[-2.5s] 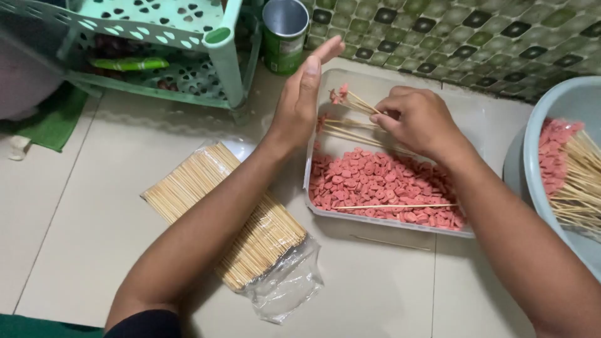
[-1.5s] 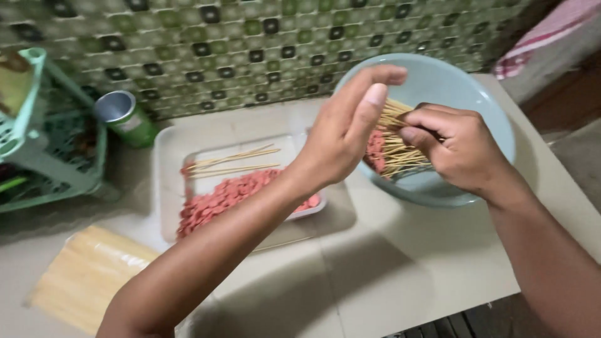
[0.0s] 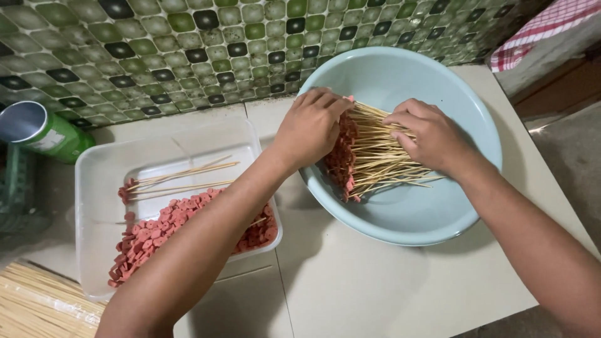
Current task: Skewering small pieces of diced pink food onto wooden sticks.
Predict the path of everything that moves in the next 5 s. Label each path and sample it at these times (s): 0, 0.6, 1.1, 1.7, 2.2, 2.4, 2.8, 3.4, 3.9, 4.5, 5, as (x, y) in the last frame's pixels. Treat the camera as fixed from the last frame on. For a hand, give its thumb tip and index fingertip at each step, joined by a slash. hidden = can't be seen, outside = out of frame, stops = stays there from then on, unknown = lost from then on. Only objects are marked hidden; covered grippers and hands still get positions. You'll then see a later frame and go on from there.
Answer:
bunch of skewers tipped with pink food: (177, 181) (177, 181) (177, 181) (177, 181) (176, 179) (171, 183) (170, 184) (161, 181) (137, 164) (114, 181) (233, 186)
left hand: (333, 124)/(349, 105) (320, 119)/(337, 95) (68, 188)/(86, 164) (61, 168)/(87, 151) (40, 172)/(78, 156) (40, 174)/(79, 158) (36, 175)/(78, 159) (9, 175)/(56, 151) outside/(13, 135) (18, 193)/(34, 157) (166, 195)/(185, 156)
right hand: (395, 135)/(387, 122) (383, 129)/(375, 118) (173, 205)/(153, 192) (181, 190)/(173, 167) (191, 187)/(188, 169) (182, 189)/(184, 174) (175, 192)/(184, 181) (168, 184)/(177, 178) (155, 171)/(157, 167) (163, 181)/(154, 175) (269, 190)/(266, 184)

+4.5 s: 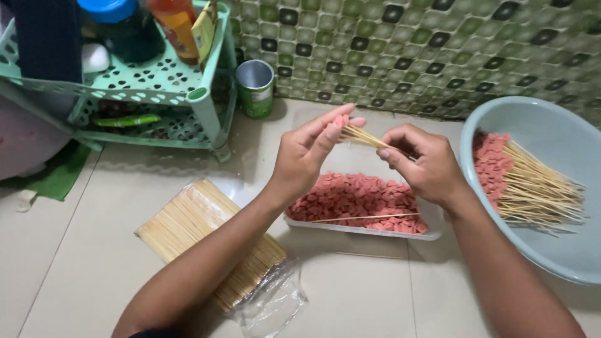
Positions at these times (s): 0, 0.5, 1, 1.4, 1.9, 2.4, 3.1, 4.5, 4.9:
bunch of skewers tipped with pink food: (368, 139) (500, 173) (587, 185) (579, 194) (557, 199) (551, 199) hidden hidden hidden
left hand: (339, 125)/(353, 103) (476, 157)/(492, 133) (568, 145)/(588, 131) (542, 174)/(550, 164) (531, 194)/(527, 187) (526, 195)/(519, 193) (517, 193)/(535, 186) (278, 264)/(289, 241) (259, 313)/(250, 288)
right hand: (383, 152)/(379, 146) (490, 184)/(488, 178) (586, 196)/(582, 188) (573, 205)/(568, 206) (548, 212)/(545, 205) (547, 211)/(540, 206) (572, 211)/(573, 197) (328, 266)/(320, 247) (262, 305)/(255, 294)

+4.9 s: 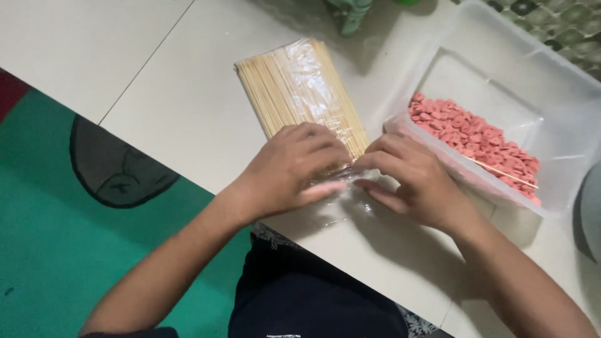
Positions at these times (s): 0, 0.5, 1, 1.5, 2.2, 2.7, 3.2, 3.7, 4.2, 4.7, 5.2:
bundle of bare wooden skewers: hidden hidden hidden (317, 124) (320, 125) (334, 139) (347, 150) (362, 163) (448, 205) outside outside
left hand: (347, 189)/(348, 162) (331, 153)/(323, 154) (316, 140)/(317, 138) (336, 161)/(320, 100) (339, 167)/(322, 101) (340, 168)/(326, 100) (347, 164)/(340, 113) (349, 164)/(335, 112) (381, 179)/(379, 83) outside outside
right hand: (354, 183)/(355, 168) (348, 166)/(345, 160) (325, 164)/(342, 163) (328, 160)/(349, 161) (332, 157)/(349, 162) (351, 177)/(367, 182) (365, 180)/(375, 187) (388, 195)/(408, 209) (477, 250)/(489, 268) outside/(581, 176) outside

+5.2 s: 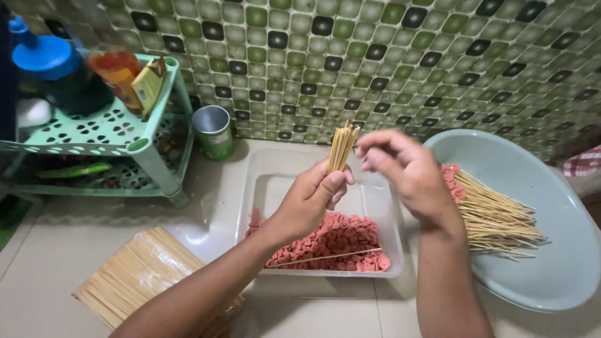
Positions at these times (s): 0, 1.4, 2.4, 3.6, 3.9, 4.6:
bundle of bare wooden skewers: (336, 165) (301, 177) (301, 175) (332, 180) stops
single bare wooden skewer: hidden hidden hidden hidden (351, 174) (393, 171)
left hand: (338, 171)/(353, 184) (314, 182)/(322, 179) (318, 168)/(330, 188) (329, 183)/(341, 202) (329, 182)/(340, 204) (333, 188)/(337, 206)
right hand: (371, 153)/(357, 141) (355, 203)/(346, 164) (311, 213)/(301, 186) (356, 155)/(359, 153) (358, 162)/(362, 156) (442, 150)/(455, 144)

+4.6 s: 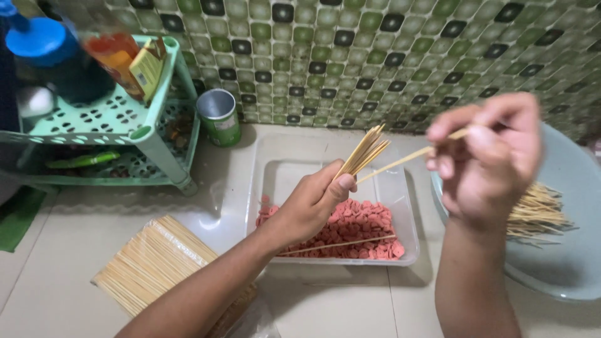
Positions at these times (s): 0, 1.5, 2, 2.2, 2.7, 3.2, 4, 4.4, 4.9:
bundle of bare wooden skewers: (347, 169) (342, 174) (344, 174) (346, 175) (346, 175) (350, 178) (344, 177) (328, 165) (291, 122)
single bare wooden skewer: hidden hidden hidden hidden hidden hidden (395, 150) (460, 185) hidden
left hand: (347, 175)/(350, 194) (351, 182)/(355, 198) (352, 183)/(358, 193) (352, 184)/(346, 191) (351, 182)/(348, 185) (351, 185)/(347, 182) (349, 184)/(335, 189) (335, 169)/(339, 187) (296, 126)/(313, 151)
right hand: (470, 132)/(485, 125) (367, 145)/(374, 141) (373, 141)/(377, 141) (377, 141)/(380, 140) (380, 152)/(388, 146) (391, 165)/(398, 163) (413, 133)/(419, 132) (513, 303)/(524, 257) (301, 214)/(292, 210)

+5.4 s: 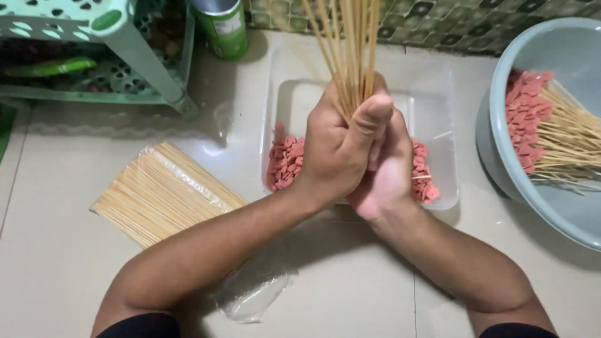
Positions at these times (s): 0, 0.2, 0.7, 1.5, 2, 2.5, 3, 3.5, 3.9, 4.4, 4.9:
bundle of bare wooden skewers: (355, 89) (322, 72) (333, 49) (401, 75) (356, 52) (385, 117) (391, 119) (398, 106) (456, 116) (375, 82) (394, 113)
single bare wooden skewer: (420, 177) (420, 177) (357, 177) (423, 77) hidden hidden hidden hidden hidden hidden hidden
left hand: (382, 108)/(384, 102) (345, 65)/(354, 70) (325, 45)/(354, 68) (407, 104)/(403, 111) (365, 69)/(383, 83) (426, 140)/(404, 140) (429, 144)/(399, 148) (408, 128)/(394, 145) (433, 173)/(449, 165) (390, 125)/(412, 146) (424, 140)/(418, 157)
right hand: (387, 104)/(386, 149) (355, 93)/(351, 102) (369, 185)/(366, 181) (396, 118)/(423, 122) (428, 101)/(416, 89) (398, 123)/(375, 119) (385, 128)/(365, 123) (473, 112)/(407, 72) (437, 110)/(405, 143) (458, 111)/(407, 103) (416, 125)/(387, 130)

